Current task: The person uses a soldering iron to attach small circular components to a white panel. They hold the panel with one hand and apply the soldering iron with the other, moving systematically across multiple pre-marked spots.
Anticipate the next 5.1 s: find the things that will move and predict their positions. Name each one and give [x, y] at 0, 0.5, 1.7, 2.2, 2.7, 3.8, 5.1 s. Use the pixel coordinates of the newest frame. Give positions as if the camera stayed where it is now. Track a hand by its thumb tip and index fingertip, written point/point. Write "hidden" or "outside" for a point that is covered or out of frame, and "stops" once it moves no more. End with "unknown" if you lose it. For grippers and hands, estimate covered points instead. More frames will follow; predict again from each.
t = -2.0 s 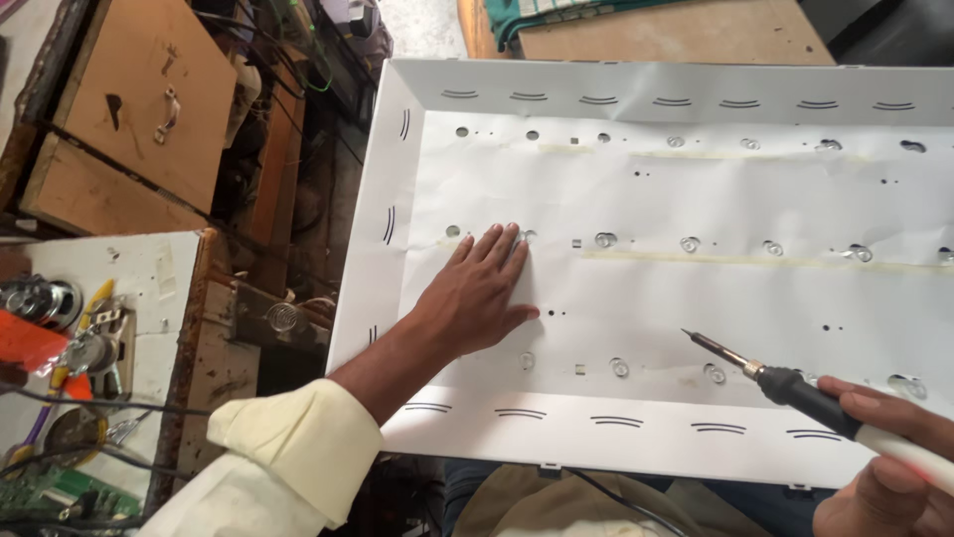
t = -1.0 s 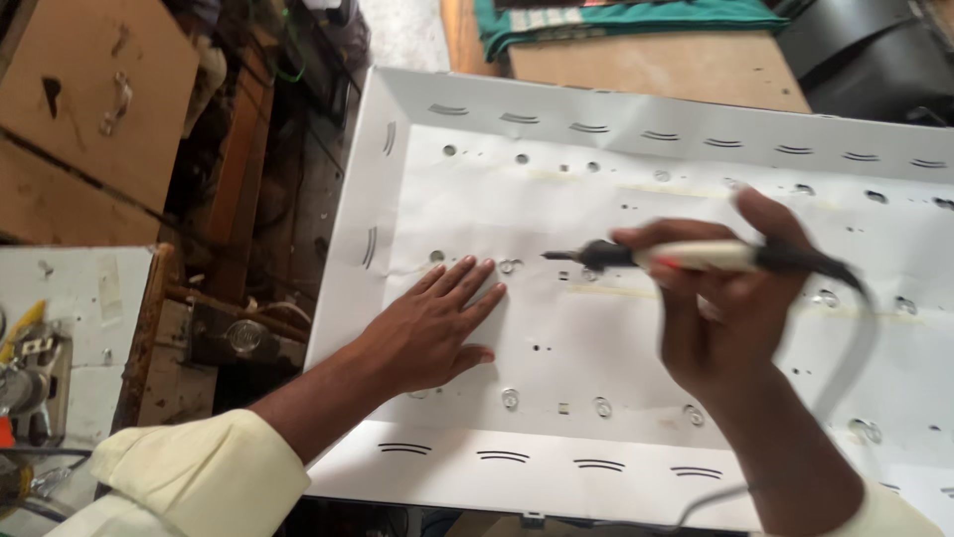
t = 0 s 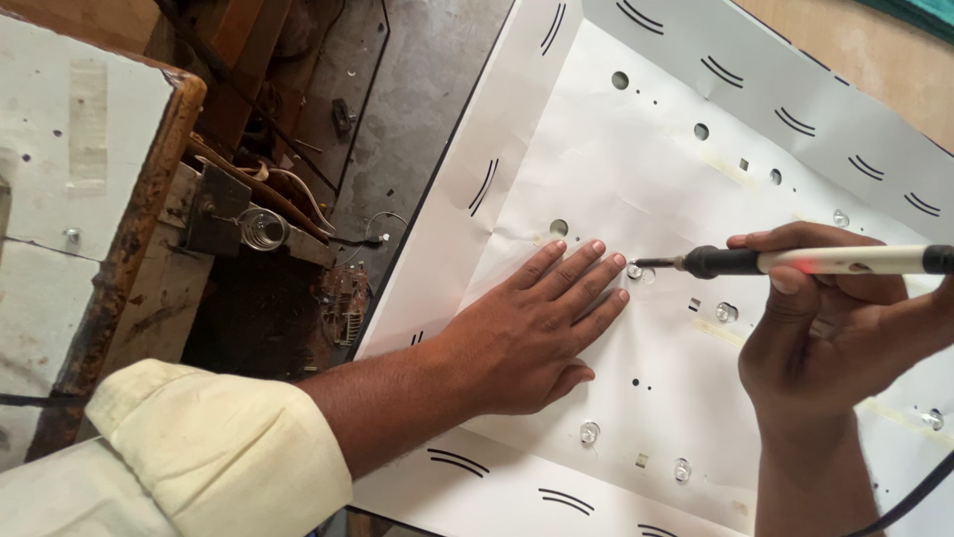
soldering iron with white and black handle: [783, 263] [773, 262] [782, 258] [784, 257] [789, 258] [797, 261] outside
right hand: [779, 267]/[934, 252] [765, 261]/[924, 236] [775, 269]/[944, 247] [774, 275]/[950, 245] [782, 277]/[953, 251] [786, 277]/outside outside

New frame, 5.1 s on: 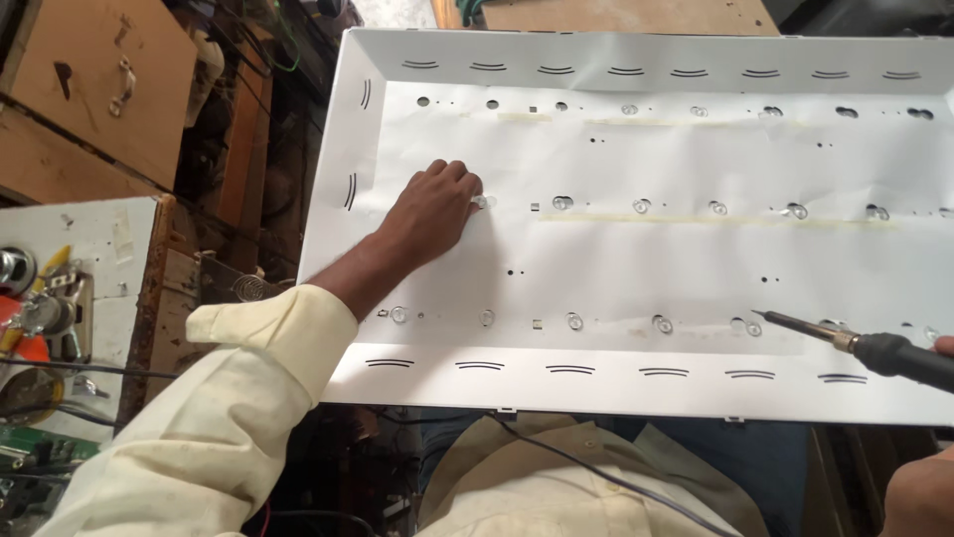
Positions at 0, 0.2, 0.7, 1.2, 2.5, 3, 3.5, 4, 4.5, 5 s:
soldering iron with white and black handle: [897, 358] [911, 392] outside [864, 384] [492, 115] [462, 102] [453, 99] [452, 111] stops
left hand: [471, 205]/[471, 197] [465, 202]/[468, 195] [441, 205]/[436, 205] [429, 270]/[448, 220] [409, 264]/[414, 199] [415, 256]/[420, 192] [421, 248]/[423, 191] [417, 257]/[417, 191] [415, 262]/[420, 196] unknown
right hand: outside/[922, 380] outside/[941, 420] outside [932, 410]/[900, 397] [498, 116]/[527, 64] [476, 108]/[491, 53] [461, 106]/[461, 66] [458, 116]/[480, 59] stops

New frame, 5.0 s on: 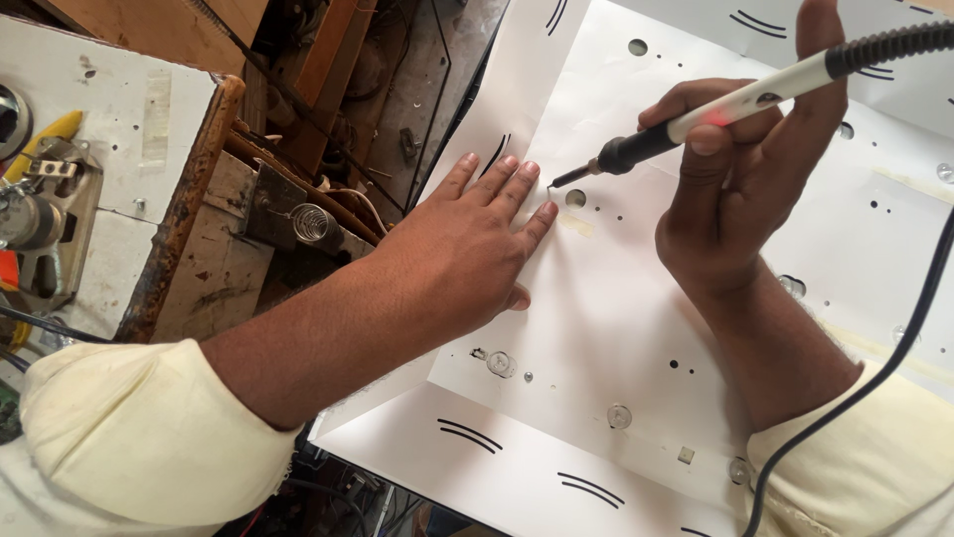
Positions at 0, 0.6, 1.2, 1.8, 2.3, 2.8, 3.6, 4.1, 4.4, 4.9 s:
soldering iron with white and black handle: [698, 121] [691, 126] [691, 128] [698, 126] [699, 126] [723, 121] [687, 122] stops
right hand: [702, 124]/[819, 42] [694, 127]/[811, 39] [699, 134]/[808, 41] [710, 129]/[811, 38] [706, 131]/[810, 46] [730, 126]/[847, 41] [697, 126]/[800, 35] [694, 127]/[797, 46] [696, 122]/[799, 39] [697, 119]/[798, 26]

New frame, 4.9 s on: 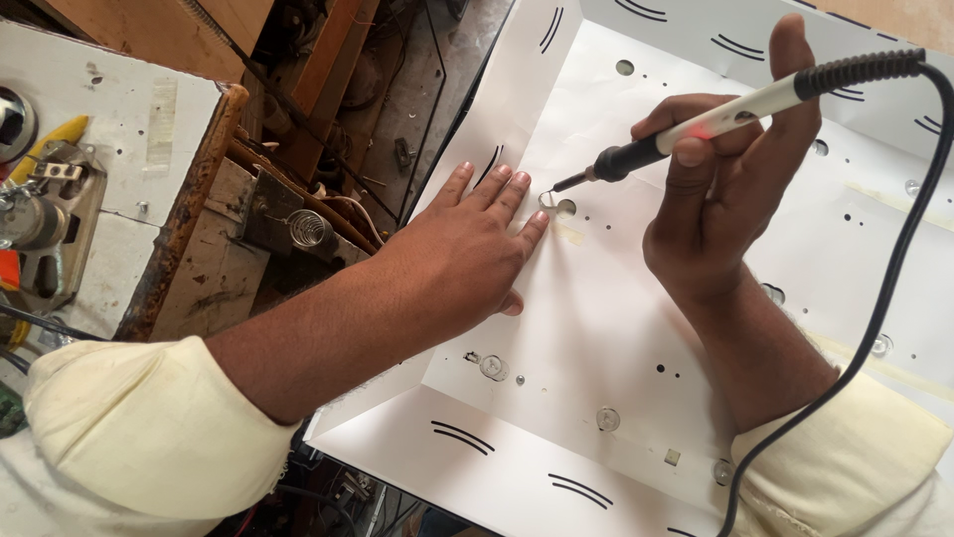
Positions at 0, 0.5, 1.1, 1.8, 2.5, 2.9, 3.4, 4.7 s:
soldering iron with white and black handle: [683, 133] [688, 133] [694, 135] [795, 147] hidden hidden [711, 154] [670, 176]
small white reflector sheet cutout: [549, 198] [549, 198] [549, 198] [563, 232] [371, 217] [244, 207] hidden hidden
right hand: [695, 132]/[790, 48] [702, 136]/[787, 53] [703, 142]/[790, 58] [801, 144]/[943, 52] unknown

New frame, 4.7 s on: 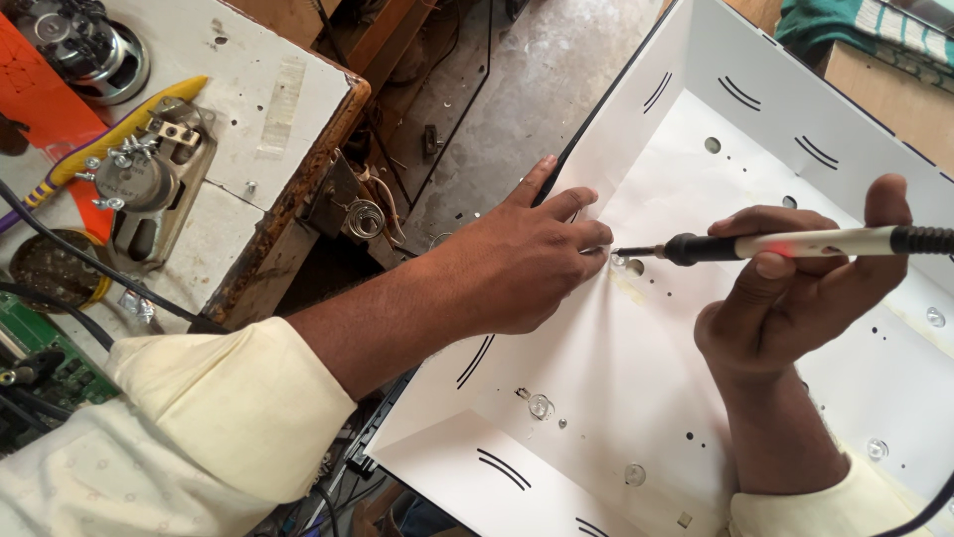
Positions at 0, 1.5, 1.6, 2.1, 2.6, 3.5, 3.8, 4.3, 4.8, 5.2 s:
soldering iron with white and black handle: [760, 246] [752, 249] [751, 249] [749, 247] [767, 249] [776, 239] [808, 231] [771, 239] [748, 240] [742, 239]
left hand: [557, 262]/[589, 253] [552, 266]/[587, 251] [551, 267]/[591, 251] [551, 268]/[591, 249] [551, 267]/[588, 250] [574, 266]/[584, 260] [581, 277]/[586, 265] [546, 266]/[579, 262] [546, 258]/[586, 265] [561, 262]/[583, 262]
right hand: [773, 259]/[867, 209] [762, 250]/[851, 203] [762, 246]/[854, 201] [762, 246]/[848, 198] [780, 258]/[870, 210] [788, 249]/[885, 209] [814, 245]/[923, 204] [782, 250]/[870, 206] [756, 246]/[850, 204] [751, 247]/[837, 205]

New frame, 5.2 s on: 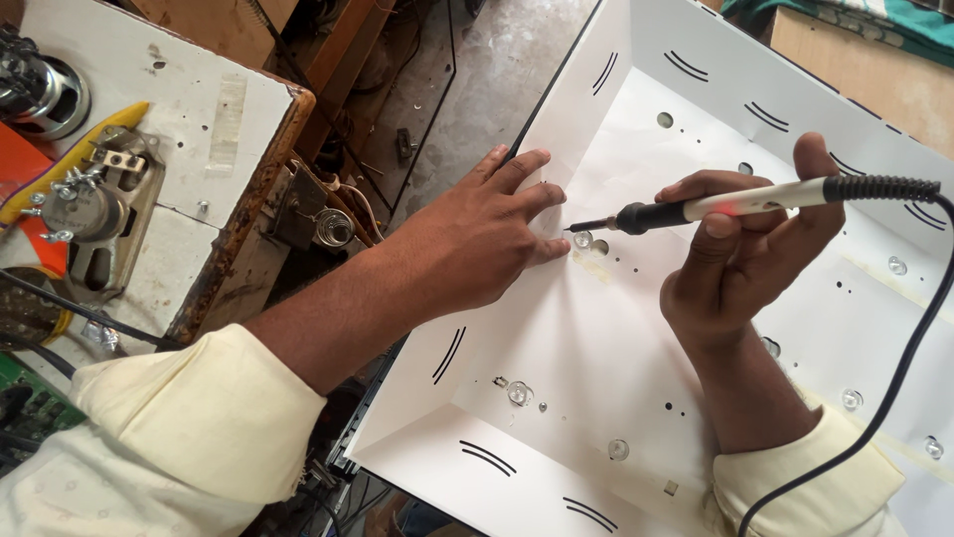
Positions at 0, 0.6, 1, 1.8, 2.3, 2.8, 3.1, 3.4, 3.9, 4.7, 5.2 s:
soldering iron with white and black handle: [710, 207] [702, 204] [707, 206] [711, 208] [713, 206] [707, 203] [707, 203] [708, 203] [710, 205] [792, 171] [804, 177]
left hand: [535, 248]/[559, 246] [532, 247]/[556, 248] [531, 248]/[555, 246] [528, 248]/[556, 245] [527, 247]/[557, 246] [528, 249]/[555, 248] [528, 247]/[555, 246] [529, 245]/[556, 247] [529, 245]/[556, 244] [552, 222]/[549, 221] [558, 218]/[552, 214]
right hand: [718, 215]/[802, 162] [712, 213]/[794, 159] [715, 214]/[797, 160] [722, 213]/[799, 162] [722, 211]/[806, 159] [716, 209]/[802, 156] [712, 211]/[795, 161] [715, 211]/[795, 158] [715, 211]/[798, 156] [795, 179]/[887, 124] [810, 180]/[876, 143]

